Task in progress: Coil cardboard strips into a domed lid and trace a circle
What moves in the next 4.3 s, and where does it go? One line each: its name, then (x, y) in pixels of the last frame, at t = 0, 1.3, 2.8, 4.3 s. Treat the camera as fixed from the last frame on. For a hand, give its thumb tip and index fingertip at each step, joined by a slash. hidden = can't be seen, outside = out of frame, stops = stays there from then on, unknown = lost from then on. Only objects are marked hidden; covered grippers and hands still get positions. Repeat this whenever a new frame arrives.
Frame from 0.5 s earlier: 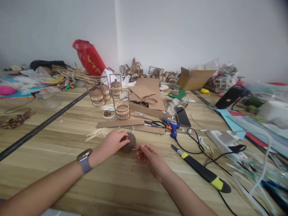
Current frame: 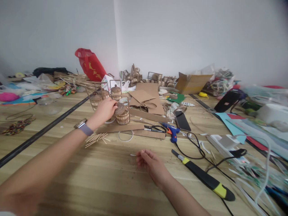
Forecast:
coiled cardboard domed lid: (121, 109) (123, 109) (123, 110) (117, 103)
small cardboard and stick basket with handle: (122, 117) (122, 117) (123, 117) (119, 112)
left hand: (116, 106)/(118, 106) (120, 107)/(123, 106) (122, 106)/(124, 104) (114, 89)/(116, 90)

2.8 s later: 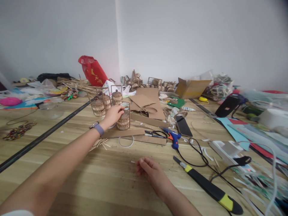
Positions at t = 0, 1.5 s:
coiled cardboard domed lid: (124, 115) (117, 108)
small cardboard and stick basket with handle: (123, 122) (119, 117)
left hand: (122, 111)/(125, 109) (115, 94)/(117, 96)

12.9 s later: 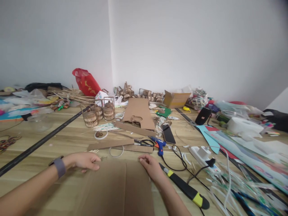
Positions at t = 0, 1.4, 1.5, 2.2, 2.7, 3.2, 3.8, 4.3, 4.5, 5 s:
creased rectangular cardboard sheet: (118, 189) (115, 192) stops
thin white tape ring: (117, 151) (117, 151) (117, 151) (117, 150) (130, 162) (131, 165) (130, 168) stops
left hand: (101, 172)/(94, 170) outside/(125, 189) outside/(123, 189) (111, 153)/(112, 156) (123, 170)/(124, 174) (125, 171)/(125, 175) (126, 180)/(127, 150) (126, 179)/(127, 151) (126, 180)/(128, 152) (127, 173)/(127, 154)
right hand: (139, 160)/(138, 161) (140, 159)/(137, 160) (140, 160)/(137, 160) (136, 163)/(134, 165) (141, 159)/(138, 160) (140, 164)/(135, 164) (141, 167)/(136, 169) (143, 163)/(136, 159) (142, 163)/(137, 158) (144, 159)/(139, 158)

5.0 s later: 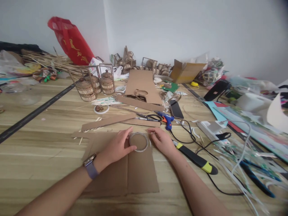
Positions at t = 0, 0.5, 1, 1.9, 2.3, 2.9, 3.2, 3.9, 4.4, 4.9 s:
black and clear pen: (147, 120) (147, 120) (146, 119) (150, 140) (152, 141) (151, 142) stops
left hand: (135, 146)/(134, 128) (134, 141)/(132, 128) (134, 141)/(132, 128) (135, 142)/(134, 128) (138, 151)/(137, 129) (137, 149)/(138, 130) (136, 149)/(138, 131) (137, 150)/(139, 136) (135, 149)/(142, 133) (137, 149)/(143, 134)
right hand: (152, 133)/(146, 132) (152, 129)/(148, 128) (152, 119)/(149, 121) (139, 146)/(142, 135) (141, 151)/(143, 135) (142, 152)/(142, 134) (142, 152)/(141, 134) (142, 152)/(141, 133) (142, 153)/(140, 131) (142, 153)/(140, 128)

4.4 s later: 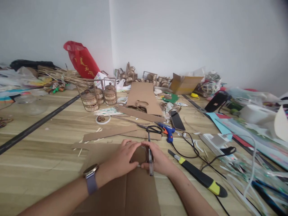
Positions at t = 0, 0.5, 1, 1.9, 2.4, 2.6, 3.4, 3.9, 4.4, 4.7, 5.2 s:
black and clear pen: (150, 155) (150, 155) (150, 155) (154, 147) (150, 147) (150, 146) (150, 147) (150, 149) (149, 152) stops
left hand: (135, 163)/(142, 145) (137, 163)/(142, 147) (138, 166)/(140, 145) (140, 166)/(139, 139) stops
right hand: (142, 167)/(140, 143) (141, 168)/(141, 140) (142, 165)/(141, 141) (145, 147)/(145, 149) (141, 148)/(140, 149) (142, 146)/(141, 147) (142, 147)/(140, 148) (143, 148)/(141, 149) (140, 151)/(137, 151) (140, 152)/(139, 154) (140, 152)/(139, 155)

